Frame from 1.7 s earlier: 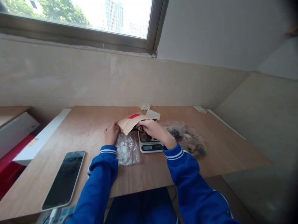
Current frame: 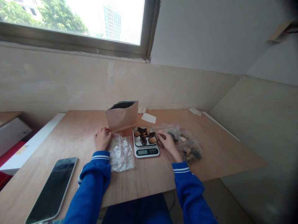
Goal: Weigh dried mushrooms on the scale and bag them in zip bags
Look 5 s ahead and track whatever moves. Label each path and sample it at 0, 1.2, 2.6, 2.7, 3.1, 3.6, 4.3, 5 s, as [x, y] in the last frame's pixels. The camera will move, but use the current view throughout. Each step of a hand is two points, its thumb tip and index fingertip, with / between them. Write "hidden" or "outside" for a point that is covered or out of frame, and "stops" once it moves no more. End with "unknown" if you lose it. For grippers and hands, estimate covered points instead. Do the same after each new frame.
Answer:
clear zip bag: [121, 152] [115, 147] [118, 138] [118, 138] [117, 139] [119, 139] [124, 138] [126, 139]
handful of dried mushrooms: [147, 141] [147, 141] [142, 133] [144, 133] [146, 135] [146, 136] [129, 137] [126, 140]
left hand: [110, 132]/[110, 131] [121, 148]/[121, 151] [116, 141]/[116, 149] [116, 141]/[116, 149] [115, 143]/[116, 149] [118, 143]/[119, 150] [122, 145]/[123, 151] [121, 144]/[121, 150]
right hand: [159, 135]/[156, 133] [158, 138]/[154, 136] [139, 133]/[140, 130] [143, 135]/[147, 128] [144, 138]/[150, 130] [148, 136]/[147, 137] [131, 137]/[130, 137] [134, 126]/[131, 128]

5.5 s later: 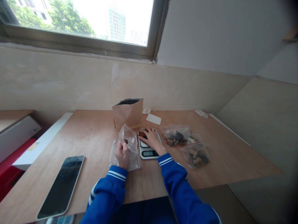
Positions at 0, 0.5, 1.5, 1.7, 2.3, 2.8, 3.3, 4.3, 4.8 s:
clear zip bag: [129, 138] [128, 139] [130, 140] [130, 139] [130, 139] [129, 140] [128, 140] [142, 145] [146, 150]
handful of dried mushrooms: [143, 134] [145, 134] [131, 142] hidden hidden hidden hidden hidden hidden
dried mushroom pieces: [154, 132] [154, 132] [154, 132] [152, 132] [150, 133] [135, 134] [125, 139] hidden hidden
left hand: [124, 143]/[124, 150] [123, 142]/[125, 149] [124, 143]/[125, 150] [124, 143]/[125, 150] [124, 142]/[125, 150] [123, 142]/[125, 149] [120, 142]/[122, 148] [130, 139]/[134, 138] [132, 140]/[132, 144]
right hand: [140, 137]/[141, 132] [143, 132]/[141, 131] [134, 127]/[130, 135] [145, 131]/[147, 127] [150, 132]/[149, 132] [130, 134]/[130, 133] [135, 131]/[132, 129] [156, 137]/[146, 132] [162, 141]/[154, 144]

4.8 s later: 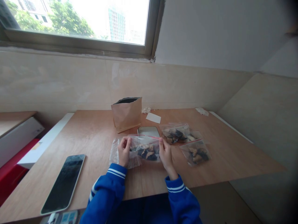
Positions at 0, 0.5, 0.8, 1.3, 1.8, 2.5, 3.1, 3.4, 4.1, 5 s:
clear zip bag: [145, 148] [149, 151] [149, 151] [148, 151] [146, 151] [148, 152] [148, 153] [147, 154] [144, 153] [143, 154]
left hand: [131, 138]/[132, 142] [134, 140]/[135, 142] [134, 140]/[135, 143] [135, 141]/[135, 145] [136, 142]/[136, 143] [139, 144]/[139, 144] [140, 144]/[140, 144] [141, 145]/[142, 145] [142, 146]/[141, 146] [139, 145]/[139, 145]
right hand: [160, 139]/[153, 142] [160, 143]/[158, 144] [164, 144]/[160, 142] [163, 145]/[160, 146] [158, 145]/[157, 143] [159, 144]/[158, 143] [157, 145]/[155, 145] [153, 146]/[152, 147] [147, 146]/[146, 144] [144, 145]/[146, 149]

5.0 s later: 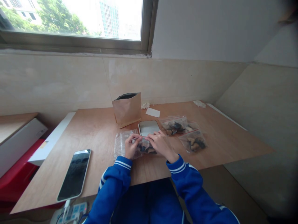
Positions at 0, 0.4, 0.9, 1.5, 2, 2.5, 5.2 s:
brown paper pouch with red label: [127, 110] [127, 110] [127, 110] [127, 110] [127, 110] [127, 110] [134, 125]
clear zip bag: [145, 146] [143, 143] [145, 142] [151, 141] [185, 135] [181, 130] [177, 129]
left hand: [141, 137]/[140, 138] [138, 135]/[138, 136] [137, 134]/[137, 135] [128, 131]/[136, 133] [123, 126]/[104, 122] [120, 125]/[115, 120] [122, 128]/[121, 123]
right hand: [146, 138]/[148, 141] [149, 135]/[147, 139] [150, 135]/[148, 138] [162, 130]/[159, 132] [188, 123]/[192, 121] [172, 126]/[176, 120] [133, 126]/[126, 122]

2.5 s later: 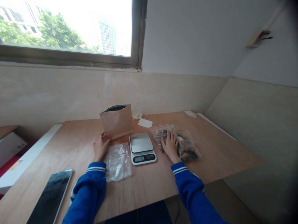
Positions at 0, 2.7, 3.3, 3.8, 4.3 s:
brown paper pouch with red label: [117, 122] [123, 138] [123, 136] [122, 134] [122, 133]
left hand: [110, 137]/[105, 133] [111, 141]/[111, 135] stops
right hand: [164, 138]/[168, 132] [122, 140]/[115, 135] [135, 141]/[127, 142] [144, 137]/[139, 135] [144, 138]/[143, 130]

